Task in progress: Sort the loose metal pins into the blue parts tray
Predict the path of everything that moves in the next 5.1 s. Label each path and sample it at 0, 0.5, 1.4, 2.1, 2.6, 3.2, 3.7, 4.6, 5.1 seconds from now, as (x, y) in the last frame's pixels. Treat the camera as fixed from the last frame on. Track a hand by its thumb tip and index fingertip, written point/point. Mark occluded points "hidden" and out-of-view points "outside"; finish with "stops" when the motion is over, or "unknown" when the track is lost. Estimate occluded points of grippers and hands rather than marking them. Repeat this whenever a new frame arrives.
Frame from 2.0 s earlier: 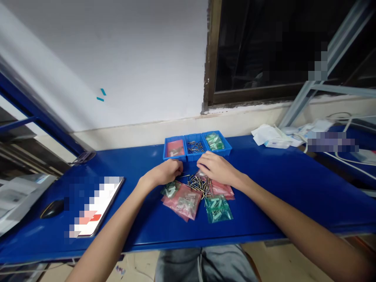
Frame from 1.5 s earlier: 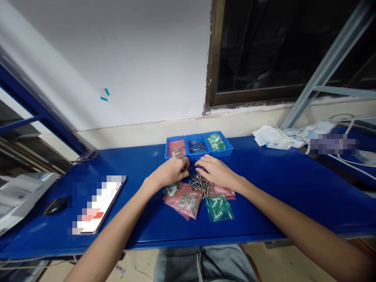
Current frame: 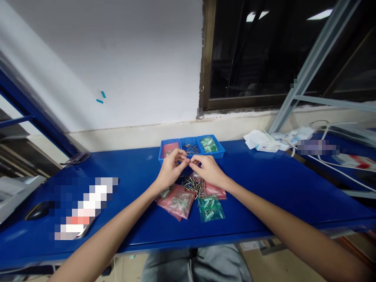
small metal pin: (189, 161) (190, 159) (187, 152) hidden hidden hidden hidden hidden hidden
left hand: (189, 159)/(188, 156) (188, 164)/(191, 163) (182, 160)/(184, 155) (180, 170)/(183, 169) (177, 175)/(181, 177) (184, 165)/(190, 163) (189, 166)/(191, 167) (188, 163)/(193, 155) (187, 162)/(190, 161)
right hand: (190, 163)/(191, 167) (192, 159)/(191, 163) (191, 157)/(188, 156) (193, 169)/(192, 173) (192, 171)/(193, 176) (193, 164)/(193, 169) (193, 166)/(193, 169) (192, 160)/(197, 167) (190, 164)/(193, 170)

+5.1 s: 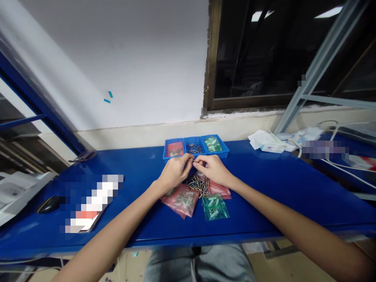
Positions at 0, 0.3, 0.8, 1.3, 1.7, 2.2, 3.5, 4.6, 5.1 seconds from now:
left hand: (192, 162)/(194, 160) (194, 164)/(195, 163) (195, 160)/(200, 160) (191, 158)/(196, 152) (192, 160)/(193, 158) (194, 160)/(196, 159) (187, 174)/(189, 174) (187, 163)/(189, 164) (196, 167)/(194, 168)

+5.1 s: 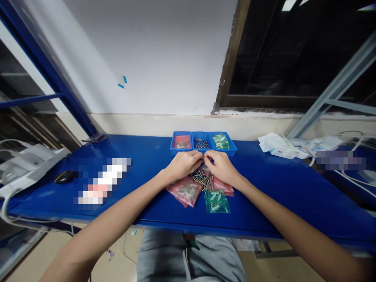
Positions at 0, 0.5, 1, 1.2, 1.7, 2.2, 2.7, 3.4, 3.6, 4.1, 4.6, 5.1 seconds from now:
left hand: (202, 162)/(200, 162) (201, 159)/(201, 160) (201, 157)/(204, 156) (201, 156)/(203, 156) (196, 153)/(205, 148) (199, 156)/(207, 149) (201, 158)/(203, 154) (200, 162)/(199, 161) (199, 158)/(200, 157) (200, 156)/(202, 150) (202, 162)/(203, 162) (202, 157)/(202, 156)

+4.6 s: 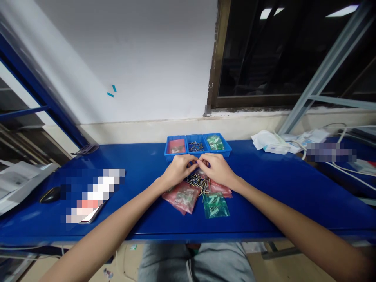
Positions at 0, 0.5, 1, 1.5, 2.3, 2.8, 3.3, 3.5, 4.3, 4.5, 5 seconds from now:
small metal pin: (198, 161) (197, 160) (201, 149) hidden hidden hidden hidden hidden hidden hidden hidden
small metal pin: hidden hidden hidden hidden (195, 171) (193, 161) (196, 160) stops
left hand: (197, 164)/(199, 165) (197, 159)/(197, 159) (197, 160)/(196, 159) (196, 171)/(194, 171) (197, 173)/(194, 174) (193, 154)/(188, 161) (195, 157)/(197, 155) (194, 160)/(200, 157) (197, 160)/(196, 158) stops
right hand: (199, 161)/(201, 167) (198, 162)/(196, 164) (202, 148)/(204, 149) (197, 167)/(199, 170) (198, 166)/(198, 170) (196, 163)/(195, 168) (198, 163)/(197, 169) (199, 161)/(198, 168) (197, 162)/(196, 165) (198, 161)/(196, 164) (199, 159)/(197, 162)

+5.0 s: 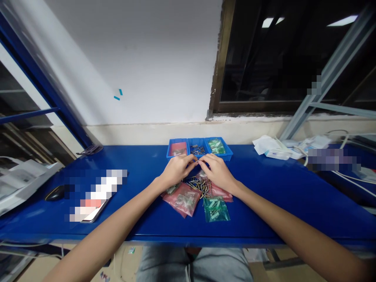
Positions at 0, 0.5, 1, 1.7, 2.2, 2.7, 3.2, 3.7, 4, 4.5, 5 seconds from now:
left hand: (197, 164)/(197, 162) (196, 163)/(197, 162) (198, 163)/(197, 163) (197, 161)/(199, 159) (196, 162)/(196, 162) (193, 156)/(193, 152) (187, 156)/(190, 154) stops
right hand: (200, 162)/(198, 165) (198, 166)/(197, 169) (199, 165)/(198, 169) (200, 162)/(197, 165) (196, 166)/(197, 166) (202, 157)/(200, 161) (212, 155)/(209, 155) (212, 155)/(207, 153) (212, 155)/(207, 154) (211, 156)/(207, 155) (210, 158)/(206, 158)

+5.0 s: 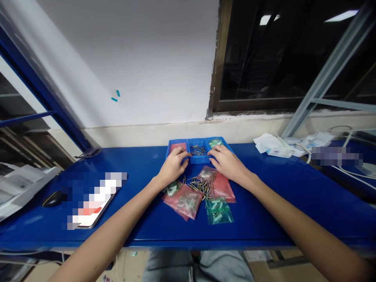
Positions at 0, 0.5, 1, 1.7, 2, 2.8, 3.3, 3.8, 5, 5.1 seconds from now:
left hand: (188, 159)/(192, 156) (194, 175)/(196, 174) (194, 169)/(200, 169) (196, 166)/(200, 167) (196, 166)/(200, 168) (197, 161)/(199, 161) (196, 164)/(197, 162) stops
right hand: (211, 158)/(208, 158) (204, 171)/(203, 174) (202, 172)/(201, 174) (200, 172)/(202, 176) (200, 173)/(202, 175) (201, 165)/(199, 169) stops

